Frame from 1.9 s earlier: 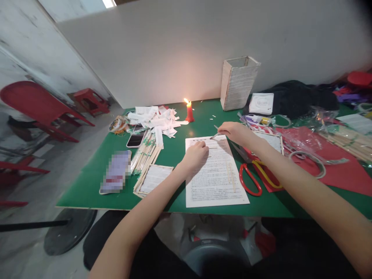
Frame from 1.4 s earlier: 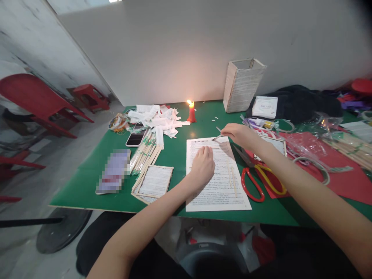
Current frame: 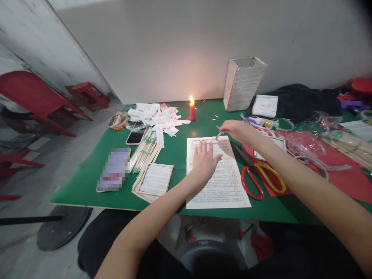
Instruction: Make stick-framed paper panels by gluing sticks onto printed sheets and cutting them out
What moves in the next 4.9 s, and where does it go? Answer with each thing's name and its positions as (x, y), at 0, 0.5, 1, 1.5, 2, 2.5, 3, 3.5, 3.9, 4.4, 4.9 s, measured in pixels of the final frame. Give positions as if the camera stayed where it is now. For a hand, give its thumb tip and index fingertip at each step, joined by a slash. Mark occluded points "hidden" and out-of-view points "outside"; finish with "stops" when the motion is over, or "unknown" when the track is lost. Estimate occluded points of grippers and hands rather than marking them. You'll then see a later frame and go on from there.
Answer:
translucent hot glue stick: (220, 134) (219, 134) (225, 126) (230, 127) (230, 128) (229, 128) (230, 129) (226, 124) (212, 111) (202, 104) (200, 105)
right hand: (227, 131)/(220, 136) (226, 129)/(221, 134) (230, 122)/(225, 125) (235, 124)/(231, 127) (234, 126)/(229, 129) (233, 126)/(229, 129) (234, 128)/(230, 130) (232, 122)/(230, 122) (216, 108)/(219, 111) (206, 106)/(208, 107) (204, 107)/(206, 108)

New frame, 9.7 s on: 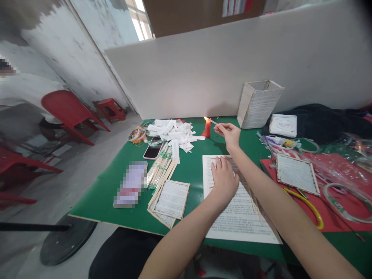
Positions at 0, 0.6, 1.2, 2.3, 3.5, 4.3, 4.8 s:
translucent hot glue stick: (214, 123) (216, 121) (216, 121) (216, 121) (216, 122) (253, 128) (249, 142)
short thin wooden stick: (212, 187) (212, 187) (212, 187) (212, 187) (212, 187) (214, 179) (215, 174)
right hand: (217, 124)/(220, 125) (218, 123)/(221, 124) (218, 123)/(220, 124) (219, 123)/(221, 124) (219, 123)/(221, 124) (258, 128)/(261, 132) (257, 144)/(261, 146)

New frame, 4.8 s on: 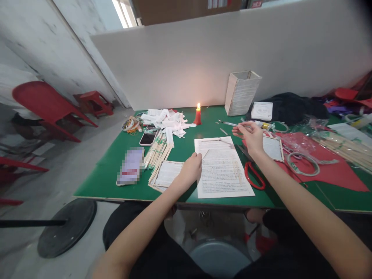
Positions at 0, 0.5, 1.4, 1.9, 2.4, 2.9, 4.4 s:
translucent hot glue stick: (231, 124) (212, 135) (207, 139) (206, 140) (205, 141) (206, 141) (206, 148)
short thin wooden stick: (205, 154) (199, 156) (201, 151) (200, 150) (200, 149) (199, 149) (203, 147)
left hand: (199, 162)/(201, 164) (198, 159)/(201, 161) (195, 159)/(205, 154) stops
right hand: (237, 125)/(240, 126) (217, 134)/(218, 135) (211, 136)/(210, 138) (209, 137)/(209, 140) (209, 139)/(208, 142) (209, 140)/(208, 144) (209, 144)/(212, 150)

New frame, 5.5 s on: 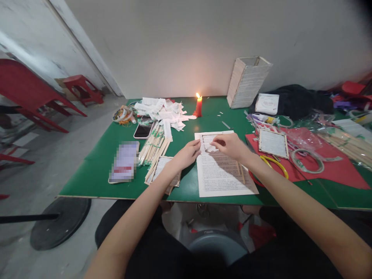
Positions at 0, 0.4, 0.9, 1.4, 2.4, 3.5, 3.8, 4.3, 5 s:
translucent hot glue stick: (210, 148) (210, 149) (209, 148) (209, 149) (213, 139) stops
right hand: (211, 142)/(214, 149) (211, 144)/(215, 150) (208, 143)/(213, 149) (209, 145)/(214, 152) (216, 136)/(214, 140) stops

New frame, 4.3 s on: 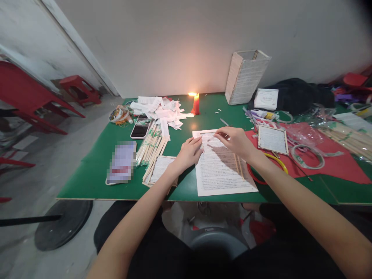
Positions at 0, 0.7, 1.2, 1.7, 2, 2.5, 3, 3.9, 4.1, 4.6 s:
translucent hot glue stick: (212, 138) (212, 138) (212, 138) (215, 137) (215, 137) (219, 135) (261, 132) (259, 129) (263, 128) (264, 128)
left hand: (202, 149)/(206, 141) (203, 150)/(206, 142) (203, 149)/(205, 141) (202, 146)/(206, 141) (202, 146)/(205, 142) (200, 146)/(205, 142) (199, 146)/(204, 141) (241, 166)/(241, 156) (242, 164)/(242, 159) (239, 164)/(239, 160)
right hand: (215, 135)/(215, 139) (216, 135)/(215, 138) (216, 134)/(215, 138) (219, 133)/(219, 137) (219, 134)/(219, 137) (224, 131)/(223, 136) (262, 122)/(264, 123) (267, 129)/(266, 130) (271, 128)/(270, 129) (273, 128)/(273, 128)

